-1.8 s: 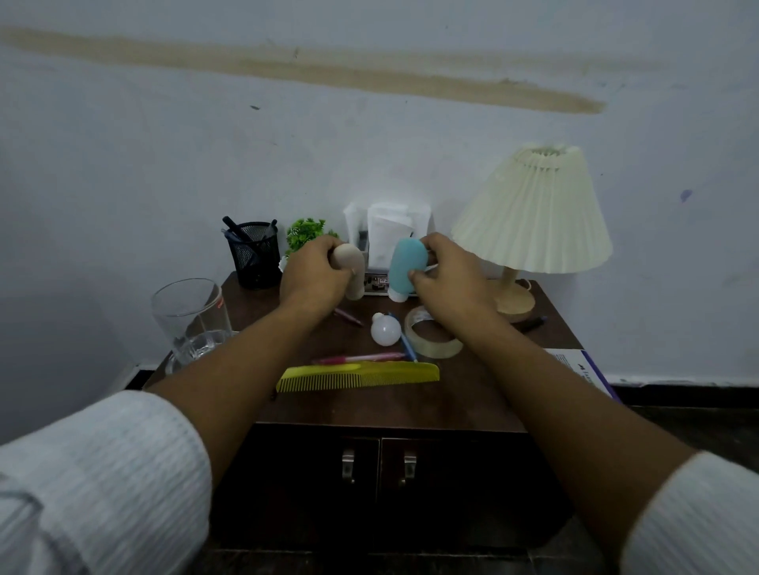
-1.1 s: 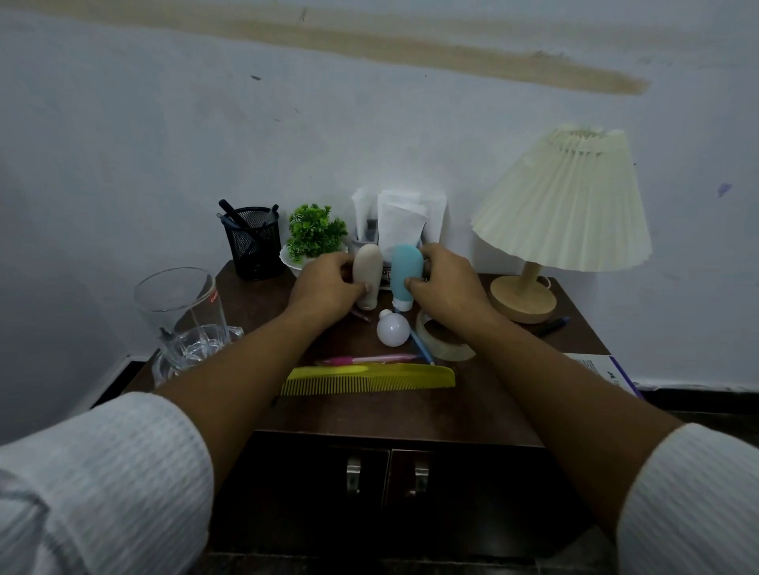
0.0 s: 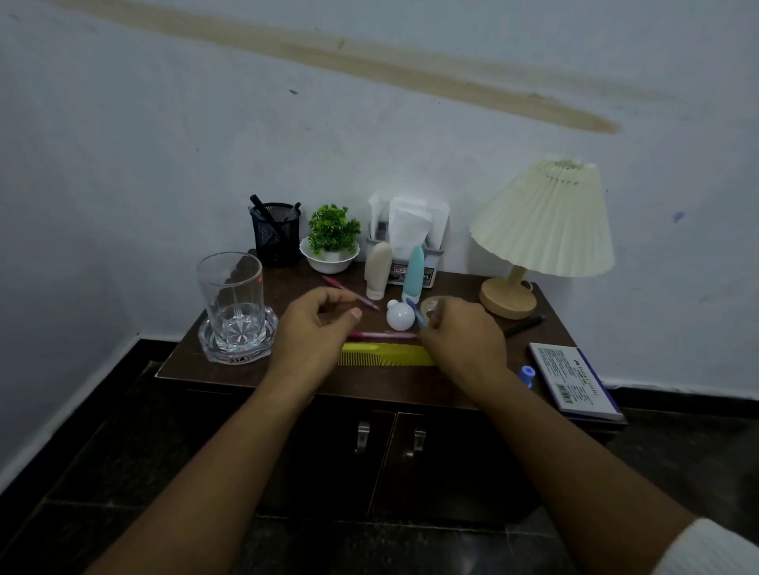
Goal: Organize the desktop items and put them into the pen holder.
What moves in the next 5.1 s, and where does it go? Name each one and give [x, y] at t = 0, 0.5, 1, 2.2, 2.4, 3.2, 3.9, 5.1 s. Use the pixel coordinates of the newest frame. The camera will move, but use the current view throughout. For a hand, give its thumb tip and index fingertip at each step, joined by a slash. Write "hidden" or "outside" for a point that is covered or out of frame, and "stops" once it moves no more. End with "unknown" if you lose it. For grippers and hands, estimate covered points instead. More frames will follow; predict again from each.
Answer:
blue pen: [417, 313] [394, 284] [330, 251] [282, 174] [265, 164] [265, 208] [268, 221] hidden
pink pen: [382, 336] [382, 336] [352, 333] [345, 178] [312, 168] [290, 191] [284, 209] hidden
black pencil: hidden [289, 321] [289, 321] [289, 321] [289, 321] [289, 321] [289, 321] [300, 235]
left hand: [356, 308]/[357, 296] [388, 283]/[392, 269] [329, 240]/[325, 223] [272, 144]/[272, 137] [249, 130]/[251, 125] [266, 184]/[265, 186] [265, 197]/[268, 196] [270, 163]/[273, 166]
right hand: [423, 324]/[430, 325] [400, 269]/[402, 274] [359, 319]/[354, 314] [357, 175]/[363, 150] [328, 157]/[324, 146] [296, 181]/[291, 184] [294, 203]/[285, 197] [313, 228]/[314, 244]

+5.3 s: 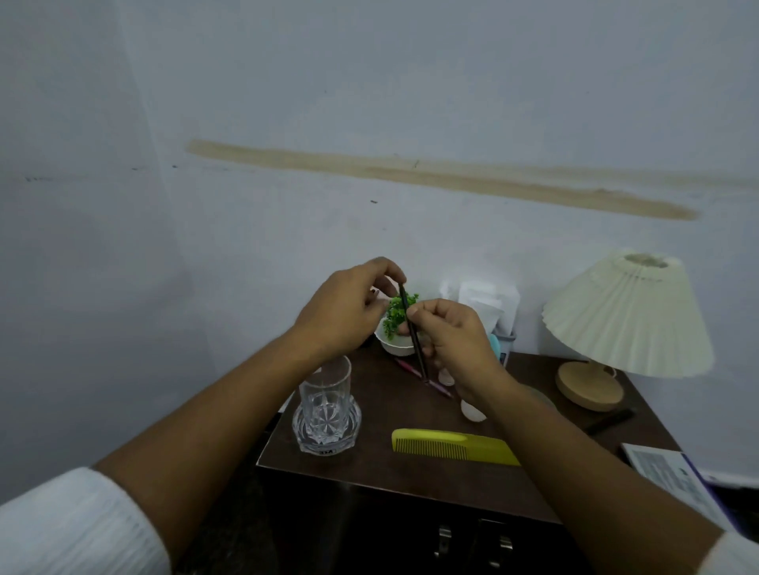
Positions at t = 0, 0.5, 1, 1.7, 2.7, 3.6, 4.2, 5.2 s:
pink pen: [423, 377] [423, 377] [423, 377] [404, 378] [366, 287] hidden hidden hidden
black pencil: [414, 332] [405, 309] [396, 276] [354, 279] [344, 276] hidden hidden hidden
yellow comb: [458, 446] [458, 446] [458, 446] [458, 446] [458, 446] [458, 446] [487, 453] [389, 403]
left hand: [384, 299]/[401, 285] [385, 281]/[386, 285] [394, 298]/[387, 296] [359, 289]/[352, 296] [348, 267]/[343, 269] [401, 282]/[402, 285] [467, 464]/[461, 444] [462, 441]/[455, 410]
right hand: [411, 311]/[407, 319] [432, 320]/[437, 323] [422, 325]/[427, 323] [408, 372]/[413, 367] [370, 264]/[366, 269] [434, 324]/[429, 328] [516, 474]/[511, 449] [527, 449]/[531, 418]

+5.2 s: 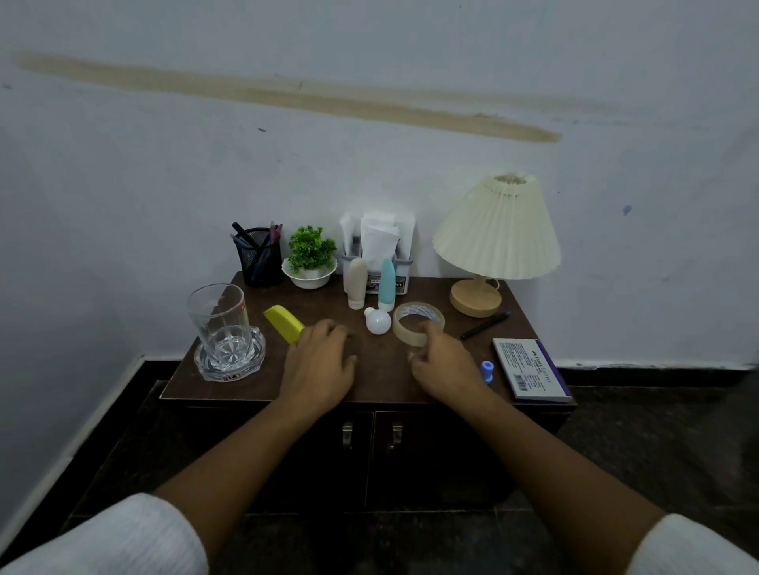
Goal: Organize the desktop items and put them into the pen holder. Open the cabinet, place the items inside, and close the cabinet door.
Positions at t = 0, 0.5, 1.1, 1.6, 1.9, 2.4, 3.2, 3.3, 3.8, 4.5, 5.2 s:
yellow comb: [291, 328] [303, 343] stops
roll of clear tape: [419, 324] [410, 336] [417, 335] [418, 335] [408, 336] stops
black marker pen: [483, 326] [483, 326] [463, 317] [445, 308] [431, 301] [335, 206] [263, 228] hidden hidden hidden hidden
dark wooden cabinet door: [308, 462] [308, 462] [308, 462] [308, 462] [308, 462] [308, 462] [308, 462] [308, 462] [308, 462] [308, 462] [277, 447]
left hand: [358, 352]/[353, 328] [375, 326]/[377, 307] [416, 323]/[421, 307] [425, 326]/[428, 316] [404, 315]/[409, 300] [317, 248]/[310, 247] [226, 213]/[238, 232] [224, 215]/[238, 232] [174, 239]/[192, 253] [291, 425]/[299, 434] [329, 467]/[329, 461]
right hand: [412, 351]/[419, 327] [416, 348]/[423, 340] [466, 322]/[456, 321] [468, 331]/[463, 329] [435, 305]/[431, 301] [346, 181]/[347, 166] [267, 207]/[261, 205] [266, 219]/[259, 219] [269, 241]/[265, 242] [351, 436]/[345, 438] [376, 444]/[365, 442]

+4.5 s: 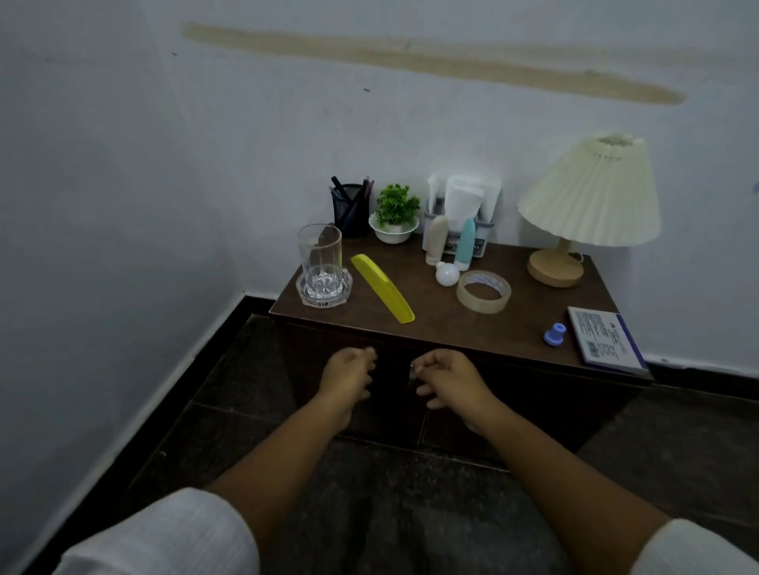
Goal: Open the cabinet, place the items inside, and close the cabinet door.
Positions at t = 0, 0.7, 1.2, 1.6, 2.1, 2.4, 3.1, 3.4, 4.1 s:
dark wooden cabinet door: [332, 362] [352, 390] [319, 437] [252, 457] [217, 448] [221, 449] [238, 441] stops
dark wooden cabinet door: [540, 409] [540, 409] [540, 409] [540, 409] [540, 409] [540, 409] [540, 409] [533, 418] [569, 507]
left hand: [370, 350]/[376, 358] [398, 390]/[398, 388] [313, 443]/[328, 455] [207, 453]/[221, 460] [157, 436]/[175, 438] [193, 390]/[215, 380] [438, 377]/[434, 360] [435, 372]/[449, 371] [533, 502]/[550, 529]
right hand: [420, 368]/[414, 370] [442, 378]/[432, 376] [362, 441]/[354, 448] [266, 499]/[247, 478] [197, 516]/[186, 458] [235, 479]/[224, 438] [463, 397]/[466, 381] [467, 409]/[462, 394] [589, 543]/[570, 548]

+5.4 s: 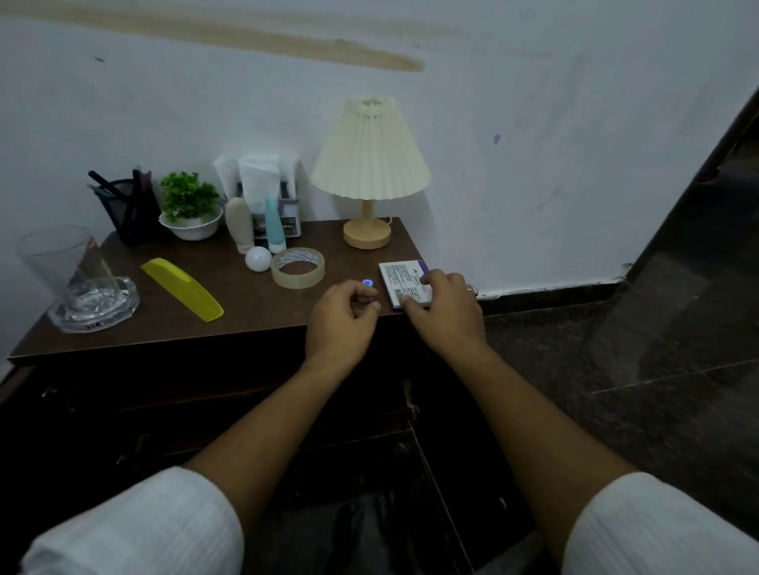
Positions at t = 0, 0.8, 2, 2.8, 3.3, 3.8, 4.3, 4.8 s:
small blue stamp: [368, 287] [362, 318] [338, 366] [352, 356] [358, 354] stops
white and purple ink pad box: [406, 283] [393, 314] [375, 353] [384, 347] [391, 345] stops
left hand: [374, 303]/[377, 294] [367, 326]/[368, 312] [342, 364]/[341, 353] [355, 356]/[350, 349] [359, 356]/[352, 351] [363, 353]/[357, 347] [342, 373]/[340, 359] [267, 286]/[267, 274]
right hand: [402, 296]/[422, 280] [378, 343]/[405, 319] [365, 373]/[383, 354] [370, 400]/[382, 356] [376, 404]/[388, 357] [376, 400]/[386, 355] [349, 378]/[357, 368] [300, 300]/[314, 267]

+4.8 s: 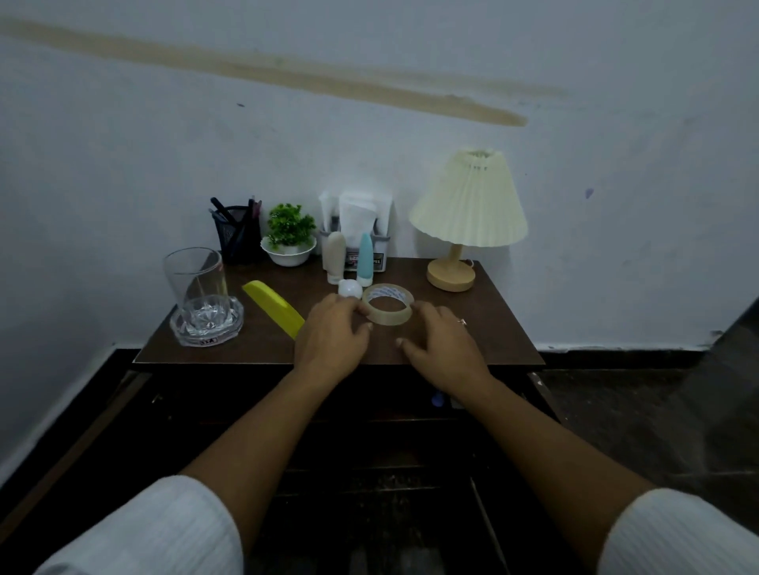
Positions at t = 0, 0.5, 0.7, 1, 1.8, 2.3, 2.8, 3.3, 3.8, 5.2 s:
yellow comb: [276, 308] [276, 308] [276, 308] [276, 308] [276, 308] [276, 308] [276, 308] [276, 308] [276, 308] [319, 321]
roll of clear tape: [387, 305] [387, 305] [391, 308] [397, 316] [409, 432] [396, 402] [405, 396] [410, 389] [414, 387] hidden
small white light bulb: [350, 289] [359, 287] [359, 288] [362, 295] [365, 434] [363, 403] [370, 398] [379, 391] [383, 388] hidden
left hand: [368, 322]/[367, 309] [359, 303]/[355, 270] [359, 303]/[355, 270] [364, 303]/[361, 284] [381, 453]/[374, 420] [370, 410]/[365, 392] [372, 419]/[362, 390] [381, 424]/[372, 389] [385, 425]/[375, 387] [303, 389]/[316, 348]
right hand: [399, 339]/[411, 307] [391, 328]/[403, 305] [395, 326]/[409, 307] [397, 330]/[414, 310] [420, 466]/[433, 440] [407, 414]/[410, 400] [401, 448]/[396, 428] [405, 451]/[396, 420] [404, 448]/[399, 418] [334, 354]/[332, 353]

